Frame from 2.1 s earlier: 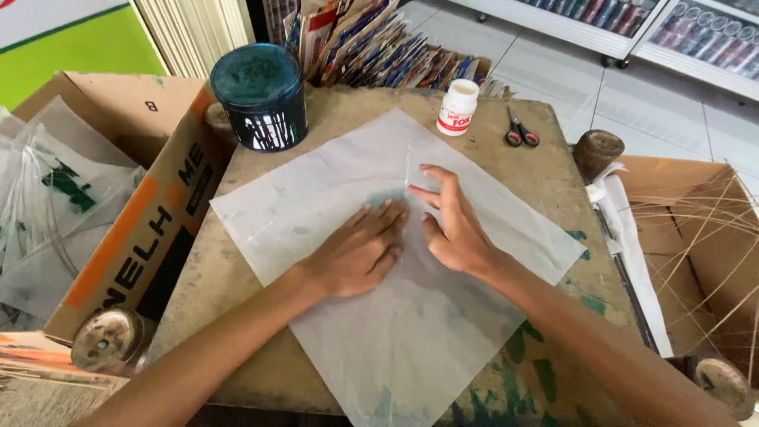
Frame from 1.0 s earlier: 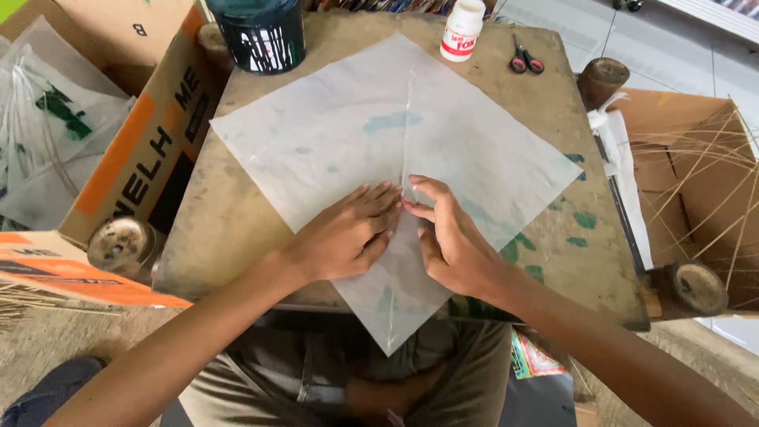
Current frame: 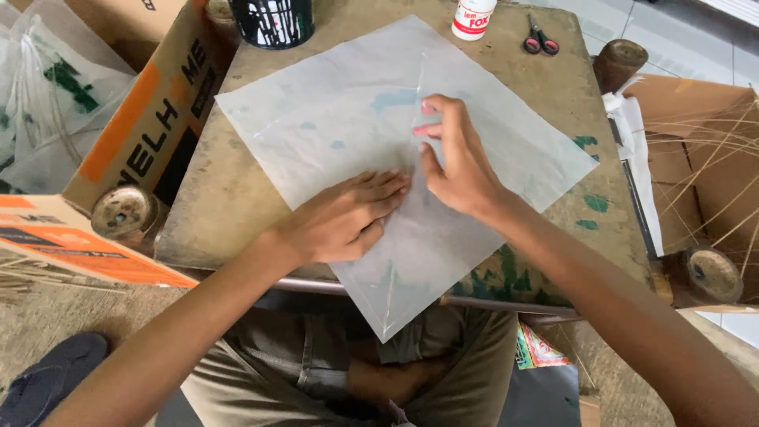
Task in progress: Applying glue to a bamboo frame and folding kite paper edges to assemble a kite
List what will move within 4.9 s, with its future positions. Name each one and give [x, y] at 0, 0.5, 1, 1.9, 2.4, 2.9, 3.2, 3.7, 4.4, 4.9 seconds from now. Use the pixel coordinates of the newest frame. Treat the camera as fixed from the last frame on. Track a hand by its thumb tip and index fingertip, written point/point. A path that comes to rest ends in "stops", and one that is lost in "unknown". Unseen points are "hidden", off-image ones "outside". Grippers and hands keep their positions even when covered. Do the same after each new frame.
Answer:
left hand: [383, 217]/[413, 195] [368, 268]/[403, 249] [363, 257]/[397, 243] [380, 201]/[423, 189] [372, 205]/[416, 192] [377, 204]/[417, 190] [378, 204]/[420, 191] [372, 206]/[418, 198] [405, 214]/[409, 171] [375, 154]/[369, 112]
right hand: [428, 145]/[425, 102] [406, 147]/[412, 102] [420, 200]/[422, 160] [421, 248]/[401, 216] [410, 307]/[380, 296] [412, 329]/[384, 315] [414, 337]/[386, 328] [411, 369]/[380, 360] [409, 258]/[412, 218] [414, 144]/[413, 106]

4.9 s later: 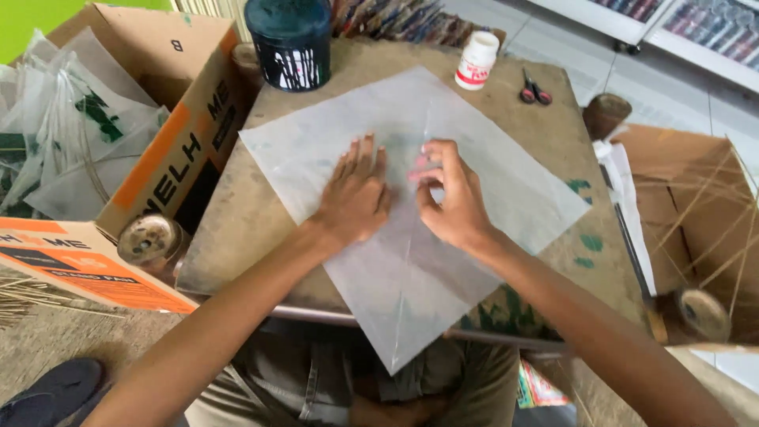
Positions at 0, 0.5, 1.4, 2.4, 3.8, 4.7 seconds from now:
left hand: [387, 189]/[381, 151] [395, 162]/[385, 130] [346, 192]/[310, 152] [345, 191]/[288, 166] [442, 167]/[440, 134] [500, 196]/[503, 165]
right hand: [424, 183]/[424, 150] [406, 136]/[397, 107] [395, 145]/[386, 114] [394, 145]/[387, 110] [468, 168]/[466, 126] [544, 174]/[578, 132]

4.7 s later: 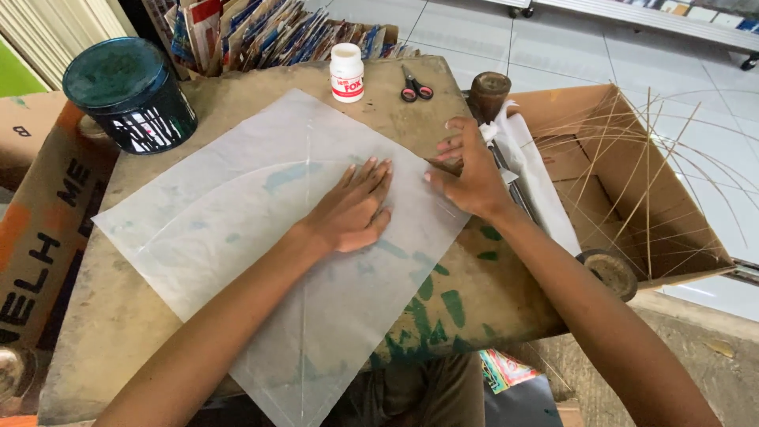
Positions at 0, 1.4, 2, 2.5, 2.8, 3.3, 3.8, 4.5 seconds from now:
left hand: [391, 210]/[391, 174] [420, 231]/[433, 190] [430, 234]/[450, 193] [445, 249]/[462, 212] [447, 260]/[462, 220] [453, 263]/[469, 219] [430, 231]/[434, 196] [382, 188]/[377, 158]
right hand: [428, 176]/[447, 127] [435, 176]/[443, 133] [437, 176]/[447, 132] [434, 176]/[448, 128] [434, 174]/[449, 127] [434, 176]/[450, 127] [435, 176]/[451, 122] [401, 157]/[415, 123]

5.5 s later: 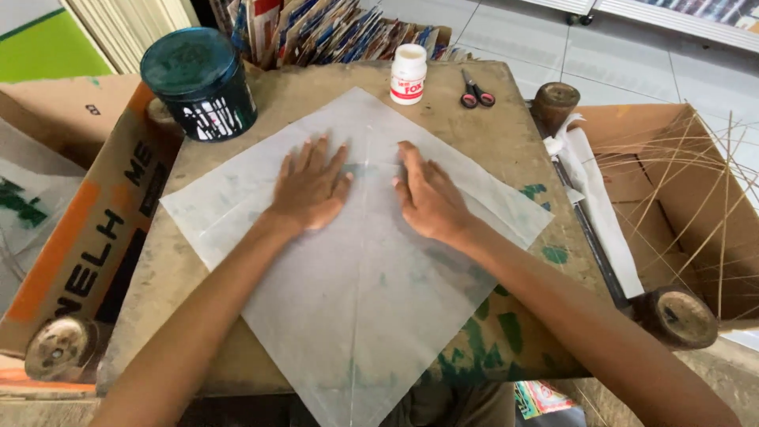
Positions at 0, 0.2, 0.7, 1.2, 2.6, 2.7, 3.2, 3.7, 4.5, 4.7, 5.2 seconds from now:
left hand: [351, 177]/[345, 150] [337, 166]/[328, 141] [349, 183]/[337, 150] [330, 188]/[310, 155] [317, 214]/[276, 182] [309, 221]/[266, 186] [293, 226]/[250, 193] [278, 236]/[229, 206] [303, 245]/[239, 216] [325, 254]/[288, 205] [356, 302]/[362, 259]
right hand: [398, 180]/[400, 149] [394, 170]/[393, 141] [398, 169]/[394, 139] [396, 165]/[393, 134] [391, 181]/[396, 149] [396, 186]/[402, 154] [424, 201]/[434, 169] [444, 220]/[456, 186] [435, 250]/[477, 193] [419, 251]/[433, 196] [380, 260]/[362, 211]

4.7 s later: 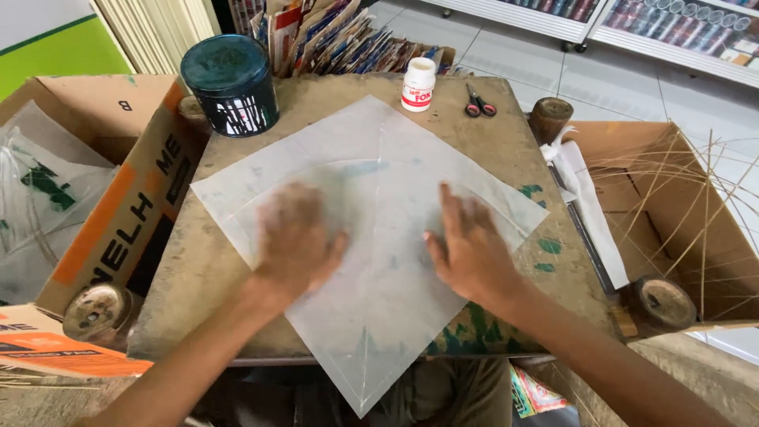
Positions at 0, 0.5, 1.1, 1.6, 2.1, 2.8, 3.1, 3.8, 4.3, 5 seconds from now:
left hand: [343, 239]/[311, 193] [372, 278]/[377, 242] [368, 314]/[373, 274] [373, 283]/[383, 252] [372, 285]/[369, 276] [376, 356]/[365, 358] [361, 300]/[365, 261] [375, 293]/[369, 241] [370, 254]/[363, 267] [370, 171]/[361, 148]
right hand: [429, 237]/[443, 188] [394, 242]/[380, 198] [378, 219]/[377, 181] [361, 221]/[358, 178] [372, 195]/[366, 170] [368, 202]/[365, 173] [371, 204]/[365, 173] [367, 201]/[364, 168] [375, 182]/[375, 150] [397, 159]/[392, 123]

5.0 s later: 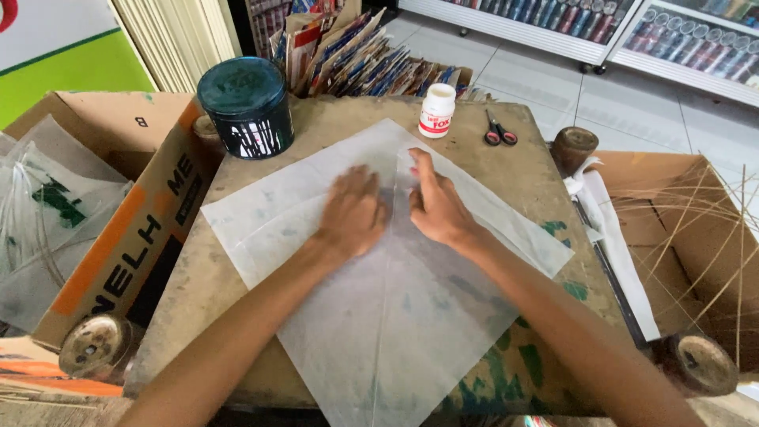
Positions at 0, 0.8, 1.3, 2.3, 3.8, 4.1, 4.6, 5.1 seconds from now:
left hand: [384, 202]/[375, 176] [402, 160]/[388, 159] [398, 147]/[394, 135] [481, 191]/[489, 190] [483, 195]/[496, 201] [482, 194]/[499, 197] [482, 183]/[490, 188] [472, 175]/[481, 180]
right hand: [413, 191]/[409, 154] [434, 159]/[440, 122] [473, 160]/[481, 126] [503, 202]/[507, 158] [522, 211]/[521, 161] [516, 215]/[514, 165] [519, 212]/[518, 156] [516, 214]/[518, 158]

